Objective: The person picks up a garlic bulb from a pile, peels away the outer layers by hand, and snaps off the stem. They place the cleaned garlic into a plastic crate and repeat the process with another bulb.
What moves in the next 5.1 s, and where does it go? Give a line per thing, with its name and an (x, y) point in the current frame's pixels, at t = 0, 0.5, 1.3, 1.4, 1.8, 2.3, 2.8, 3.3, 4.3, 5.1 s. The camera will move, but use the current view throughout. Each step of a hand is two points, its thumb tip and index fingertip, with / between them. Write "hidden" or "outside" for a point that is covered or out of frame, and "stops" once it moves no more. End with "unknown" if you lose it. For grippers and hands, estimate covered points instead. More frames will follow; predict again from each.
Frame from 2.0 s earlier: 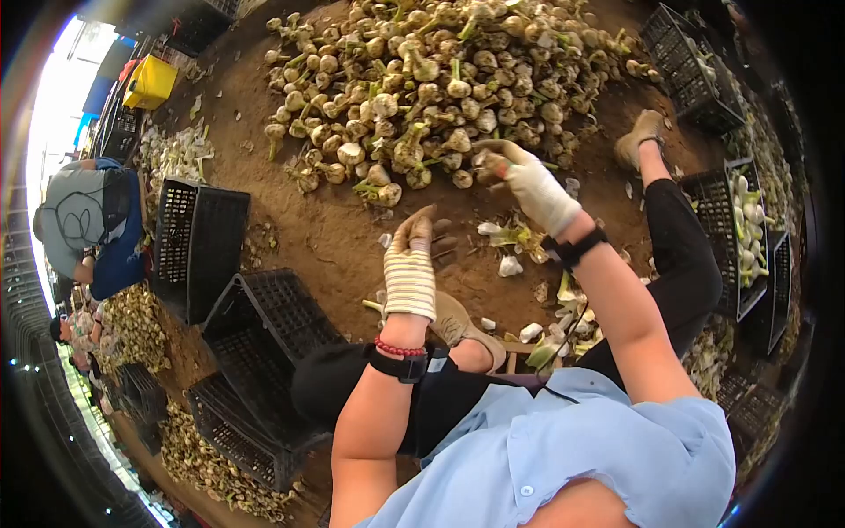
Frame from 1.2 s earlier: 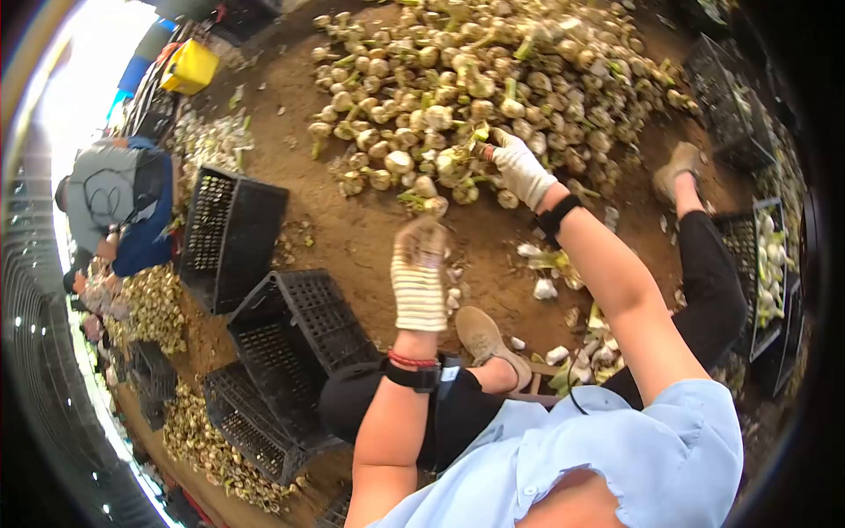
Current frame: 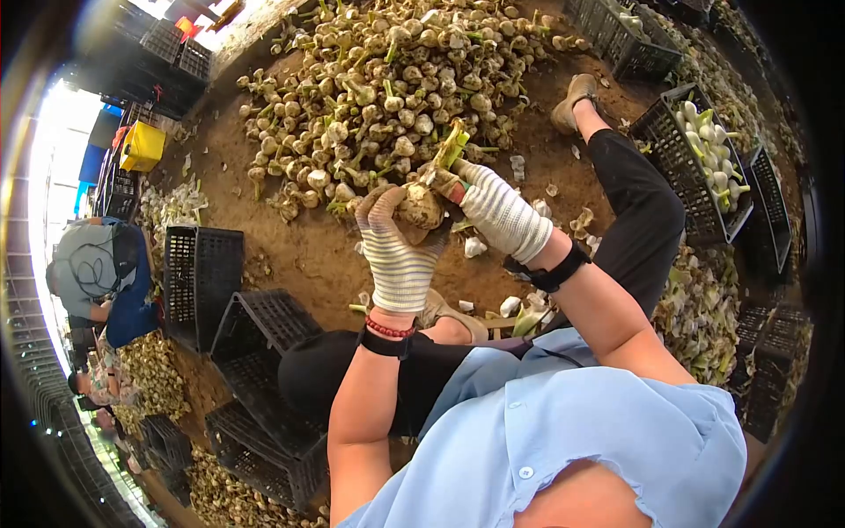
garlic bulb with green stem: (421, 206) (396, 199) (375, 209) (387, 205) (392, 198) (399, 192) (646, 134) hidden hidden hidden
garlic bulb with green stem: hidden hidden hidden hidden hidden hidden hidden hidden (375, 205) (391, 221)
left hand: (445, 222)/(401, 189) (402, 202)/(376, 183) (346, 205)/(347, 203) (360, 203)/(358, 199) (395, 215)/(383, 205) (374, 222)/(357, 211) (388, 191)/(383, 161) (284, 210)/(284, 203) (391, 227)/(369, 192) (412, 235)/(374, 206)
right hand: (436, 183)/(423, 171) (438, 190)/(426, 183) (503, 209)/(501, 197) (490, 208)/(488, 191) (429, 194)/(428, 184) (484, 206)/(477, 168) (626, 134)/(616, 128) (544, 127)/(534, 120) (382, 167)/(376, 158) (392, 204)/(390, 190)

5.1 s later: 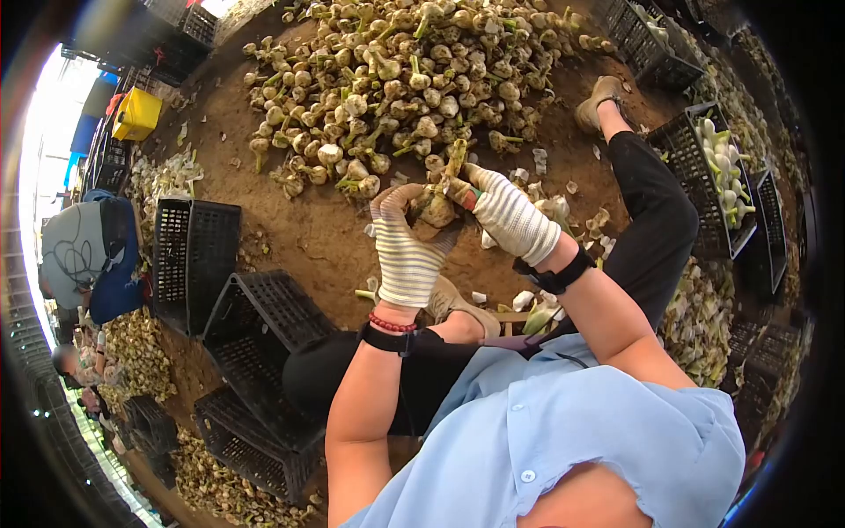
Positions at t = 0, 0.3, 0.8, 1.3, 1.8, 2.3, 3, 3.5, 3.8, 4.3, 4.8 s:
garlic bulb with green stem: (437, 207) (447, 203) (470, 203) (418, 193) (457, 178) (479, 179) (748, 187) hidden hidden hidden hidden
garlic bulb with green stem: hidden hidden hidden hidden hidden hidden hidden hidden (467, 166) (438, 156) (475, 187)
left hand: (454, 224)/(419, 189) (464, 224)/(427, 184) (444, 177)/(439, 172) (381, 179)/(384, 182) (456, 205)/(457, 188) (442, 197)/(437, 185) (461, 168)/(453, 141) (375, 167)/(365, 147) (365, 170)/(361, 159) (413, 178)/(412, 174) (482, 213)/(466, 168)
right hand: (450, 190)/(437, 173) (472, 193)/(461, 176) (502, 207)/(486, 201) (531, 213)/(517, 197) (484, 181)/(486, 174) (541, 199)/(530, 165) (738, 176)/(739, 177) (514, 191)/(516, 184) (463, 168)/(472, 158) (447, 168)/(446, 144) (501, 171)/(480, 160)

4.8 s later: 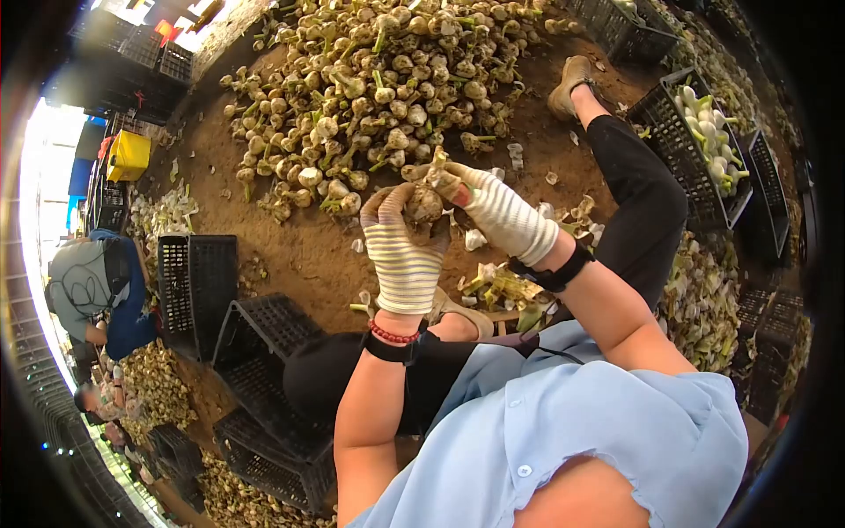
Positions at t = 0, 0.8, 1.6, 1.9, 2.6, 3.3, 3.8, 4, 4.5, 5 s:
garlic bulb with green stem: (422, 202) (425, 198) (394, 201) (424, 194) (421, 185) (435, 190) (429, 190) (425, 188) (430, 186) (429, 193)
left hand: (437, 224)/(409, 185) (437, 215)/(405, 183) (371, 193)/(370, 190) (413, 201)/(406, 190) (419, 221)/(427, 192) (432, 228)/(443, 197) (408, 202)/(403, 189) (410, 205)/(404, 187) (421, 233)/(434, 197) (404, 210)/(401, 196)
right hand: (442, 183)/(427, 174) (451, 192)/(446, 183) (483, 217)/(468, 207) (473, 207)/(471, 188) (448, 197)/(448, 182) (459, 197)/(464, 185) (481, 196)/(467, 181) (464, 194)/(463, 179) (448, 196)/(455, 186) (505, 203)/(497, 188)

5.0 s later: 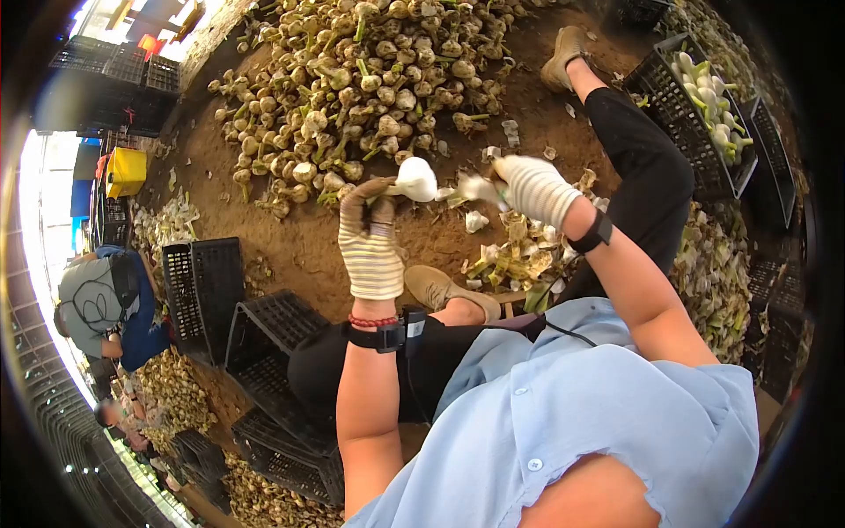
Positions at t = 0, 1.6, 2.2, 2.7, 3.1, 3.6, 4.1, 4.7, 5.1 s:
garlic bulb with green stem: hidden hidden hidden hidden (380, 131) (373, 173) (394, 194) stops
left hand: (390, 200)/(386, 185) (465, 153)/(479, 140) (424, 175)/(439, 174) (342, 195)/(336, 189) (324, 196)/(332, 199) (384, 185)/(366, 163) (423, 208)/(376, 176) (422, 210)/(380, 177) (428, 215)/(376, 182)
right hand: (499, 182)/(489, 167) (587, 15)/(571, 20) (512, 164)/(466, 186) (463, 222)/(458, 216) (375, 122)/(390, 114) (387, 165)/(376, 155) (409, 175)/(397, 165) (428, 168)/(406, 169) (414, 176)/(403, 167)

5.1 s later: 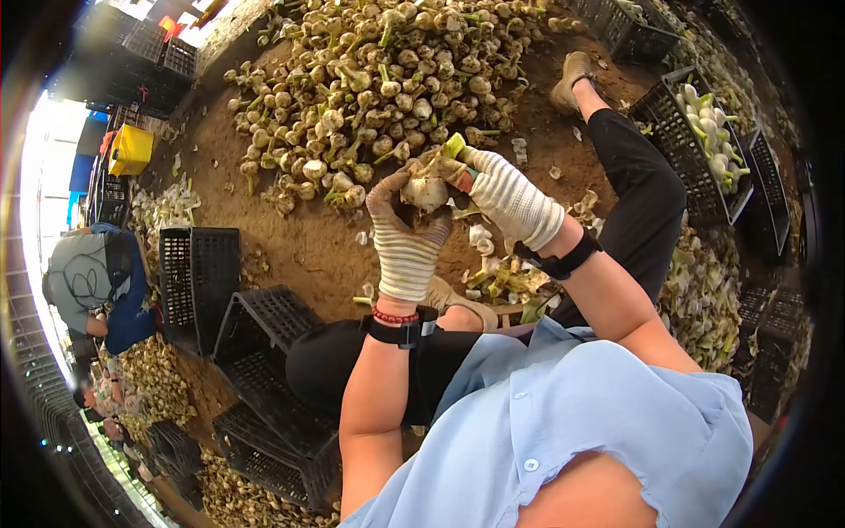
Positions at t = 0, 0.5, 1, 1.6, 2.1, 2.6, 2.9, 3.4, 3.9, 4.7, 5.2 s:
garlic bulb with green stem: (424, 190) (429, 208) (421, 203) (398, 198) (375, 199) (367, 208) (384, 231) (415, 220) (430, 233) (398, 238) (367, 255)
garlic bulb with green stem: hidden hidden (432, 149) (432, 149) (432, 149) (411, 163) (400, 170) (420, 185) (433, 195) (398, 187) (356, 218)
left hand: (447, 214)/(403, 177) (385, 177)/(382, 161) (395, 195)/(391, 191) (367, 196)/(372, 192) (350, 203)/(358, 202) (343, 189)/(358, 194) (367, 199)/(372, 203) (433, 207)/(405, 177) (439, 221)/(416, 182) (384, 227)/(362, 188) (336, 224)/(338, 221)
right hand: (441, 173)/(429, 165) (461, 222)/(441, 217) (483, 205)/(467, 194) (513, 234)/(509, 222) (453, 206)/(444, 210) (413, 170)/(416, 159) (403, 176)/(406, 158) (458, 153)/(435, 154) (442, 182)/(430, 169) (413, 171)/(395, 163) (347, 208)/(343, 212)

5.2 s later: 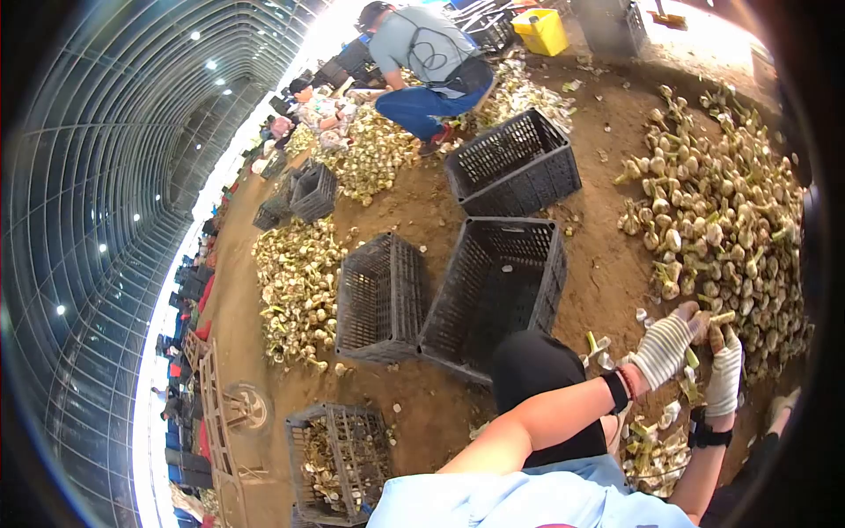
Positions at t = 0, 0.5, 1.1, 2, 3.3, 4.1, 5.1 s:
garlic bulb with green stem: (684, 352) (677, 362) (710, 387) (720, 386) (725, 400) (728, 404) (752, 438)
garlic bulb with green stem: (698, 326) (699, 338) (741, 388) (755, 387) (760, 390) (763, 394) hidden
left hand: (703, 320)/(695, 314) (695, 313)/(709, 325) (733, 365)/(733, 364) (742, 360)/(741, 371) (749, 375)/(743, 371) (752, 379)/(747, 374) (782, 365)/(783, 356)
right hand: (718, 324)/(712, 320) (715, 353)/(711, 342) (748, 413)/(750, 400) (763, 430)/(766, 405) (753, 400)/(754, 399) (752, 417)/(761, 410) unknown

